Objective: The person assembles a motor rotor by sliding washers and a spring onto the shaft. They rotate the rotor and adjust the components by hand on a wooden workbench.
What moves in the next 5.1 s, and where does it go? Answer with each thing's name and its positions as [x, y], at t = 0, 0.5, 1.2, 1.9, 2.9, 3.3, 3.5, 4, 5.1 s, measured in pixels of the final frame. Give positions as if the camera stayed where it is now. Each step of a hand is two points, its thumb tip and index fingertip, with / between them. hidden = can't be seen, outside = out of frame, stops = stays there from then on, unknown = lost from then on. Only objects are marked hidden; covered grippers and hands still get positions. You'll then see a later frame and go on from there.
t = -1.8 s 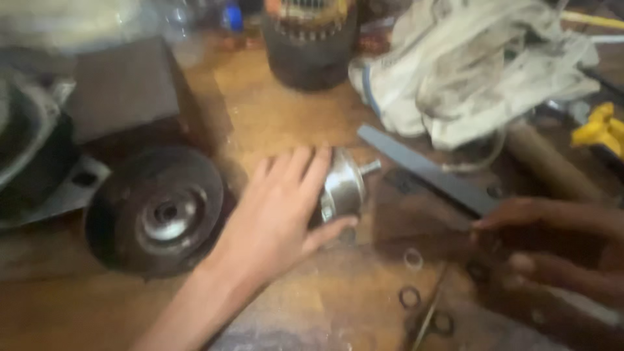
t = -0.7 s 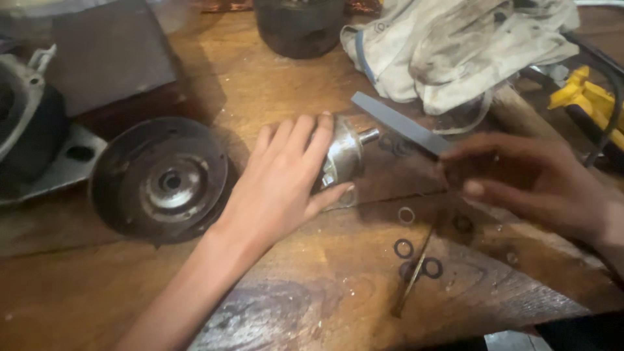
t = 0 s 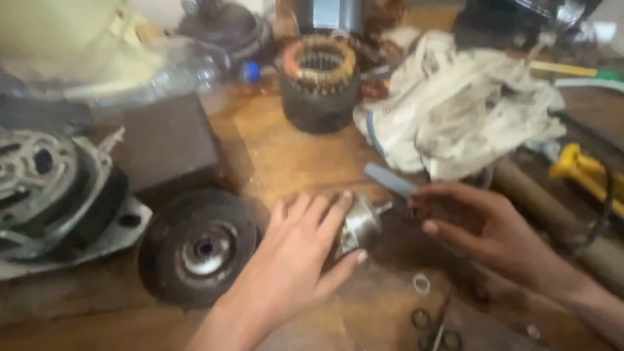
black washer: [417, 212] [426, 209] [438, 204] [437, 194] [445, 188] [429, 193] [420, 194] [402, 201] hidden
left hand: [359, 256]/[342, 193] [350, 228]/[329, 213] [354, 258]/[362, 205] [354, 260]/[365, 200] [359, 249]/[369, 192] [360, 249]/[366, 196] [362, 248]/[368, 196] [365, 249]/[373, 192] [360, 261]/[362, 204]
right hand: [431, 228]/[414, 194] [439, 225]/[424, 196] [452, 219]/[437, 199] [449, 201]/[438, 182] [452, 201]/[440, 181] [436, 206]/[423, 178] [428, 208]/[415, 176] [409, 214]/[394, 176] [496, 278]/[483, 261]

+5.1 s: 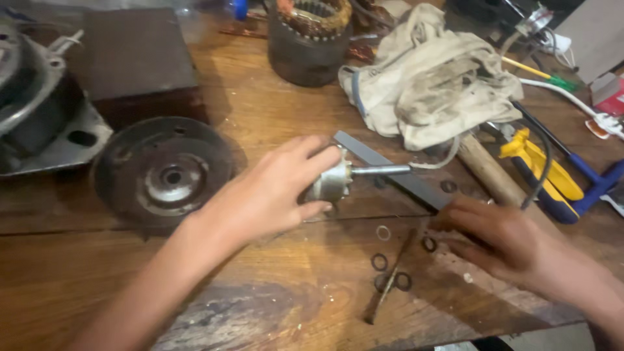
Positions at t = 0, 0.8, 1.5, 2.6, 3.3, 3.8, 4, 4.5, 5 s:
black washer: [429, 244] [431, 245] [432, 234] [413, 167] [414, 166] [413, 166] [414, 167] [413, 168] [407, 171]
left hand: [326, 212]/[335, 159] [327, 214]/[338, 156] [327, 218]/[339, 157] [328, 213]/[344, 157] [331, 208]/[351, 152] [329, 211]/[348, 158] [327, 211]/[345, 160] [328, 212]/[343, 163] [324, 215]/[334, 166]
right hand: [440, 239]/[431, 225] [431, 257]/[424, 231] [447, 245]/[432, 207] [419, 175]/[415, 140] [417, 173]/[409, 141] [418, 172]/[408, 160] [419, 174]/[409, 160] [419, 179]/[407, 156] [408, 185]/[399, 146]

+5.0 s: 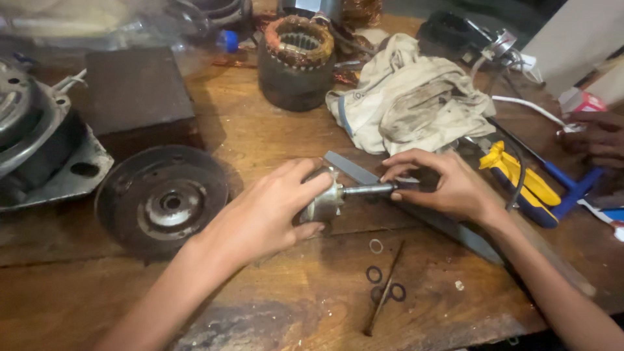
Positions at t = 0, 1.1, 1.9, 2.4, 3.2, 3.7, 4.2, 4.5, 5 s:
black washer: [394, 186] [381, 187] [379, 187] [375, 188] [359, 195] [353, 197] [349, 202] stops
left hand: [317, 232]/[325, 185] [322, 229]/[337, 178] [324, 229]/[340, 174] [323, 229]/[340, 173] [317, 237]/[335, 181] [311, 237]/[328, 183] stops
right hand: [397, 199]/[386, 162] [386, 199]/[376, 162] [387, 196]/[383, 159] [382, 194]/[386, 155] [367, 204]/[368, 165] [359, 206]/[356, 164] [355, 211]/[352, 168] [355, 213]/[353, 168] [355, 215]/[349, 176]

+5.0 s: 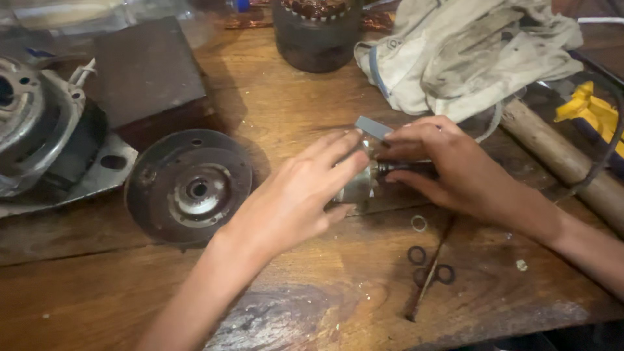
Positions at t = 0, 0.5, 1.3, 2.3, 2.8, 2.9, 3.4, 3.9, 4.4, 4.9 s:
metal rotor with shaft: [356, 175] [351, 175] [347, 168] [356, 156] [354, 141] [348, 140] [342, 145] [340, 150] stops
black washer: [383, 168] [381, 167] [376, 161] [383, 148] [377, 131] [370, 131] [367, 135] [368, 142] stops
black washer: hidden hidden hidden hidden hidden hidden hidden [441, 102] [426, 120] [423, 122]
left hand: [344, 212]/[364, 154] [341, 212]/[363, 152] [345, 203]/[350, 153] [358, 189]/[359, 133] [362, 167]/[346, 125] [357, 165]/[340, 115] [350, 175]/[338, 129] [352, 176]/[341, 122] [349, 177]/[336, 131] [347, 179]/[334, 134]
right hand: [395, 182]/[385, 139] [393, 180]/[377, 144] [465, 112]/[457, 76] [537, 65]/[544, 38] [394, 175]/[379, 160] [384, 178]/[369, 160] [390, 176]/[383, 162] [450, 104]/[450, 95] [431, 125]/[423, 111] [427, 130]/[414, 118]

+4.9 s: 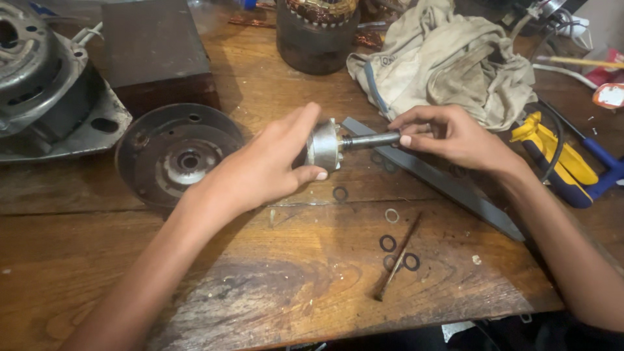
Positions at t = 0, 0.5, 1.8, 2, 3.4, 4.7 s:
metal rotor with shaft: [322, 146] [325, 147] [322, 152] [322, 154] [333, 153] [331, 154]
black washer: [400, 137] [402, 137] [392, 148] [391, 154] [393, 153] [381, 155]
left hand: [329, 175]/[320, 133] [328, 176]/[321, 113] [326, 183]/[325, 135] [324, 186]/[326, 133] [329, 184]/[336, 133] [331, 182]/[340, 136]
right hand: [403, 144]/[393, 132] [408, 144]/[399, 130] [395, 152]/[385, 149] [394, 157]/[386, 150] [397, 162]/[388, 146] [384, 167]/[377, 147]

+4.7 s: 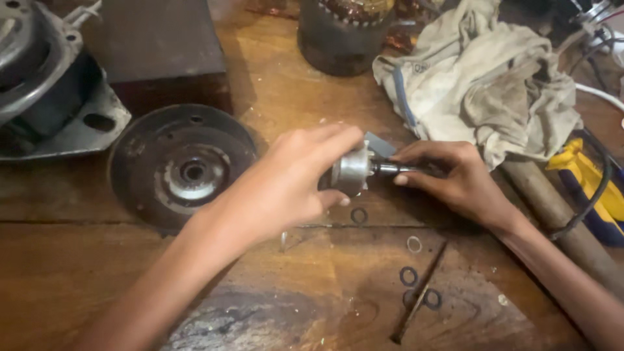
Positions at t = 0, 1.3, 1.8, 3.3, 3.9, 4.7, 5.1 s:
metal rotor with shaft: [349, 169] [345, 169] [346, 168] [344, 169] [346, 167] [356, 154] [356, 154]
black washer: [398, 169] [383, 167] [384, 167] [383, 168] [383, 163] [388, 153] [387, 157]
thin pale washer: [413, 245] [413, 245] [415, 248] [432, 173] [432, 165] [443, 148] [440, 155]
left hand: [346, 198]/[360, 150] [344, 201]/[351, 145] [346, 201]/[358, 146] [341, 201]/[353, 145] [344, 199]/[353, 144] [354, 185]/[355, 138] [359, 184]/[364, 129]
right hand: [401, 182]/[394, 160] [442, 248]/[424, 236] [423, 255]/[414, 244] [437, 175]/[442, 177] [437, 164]/[428, 147] [446, 155]/[444, 136] [448, 160]/[440, 144]

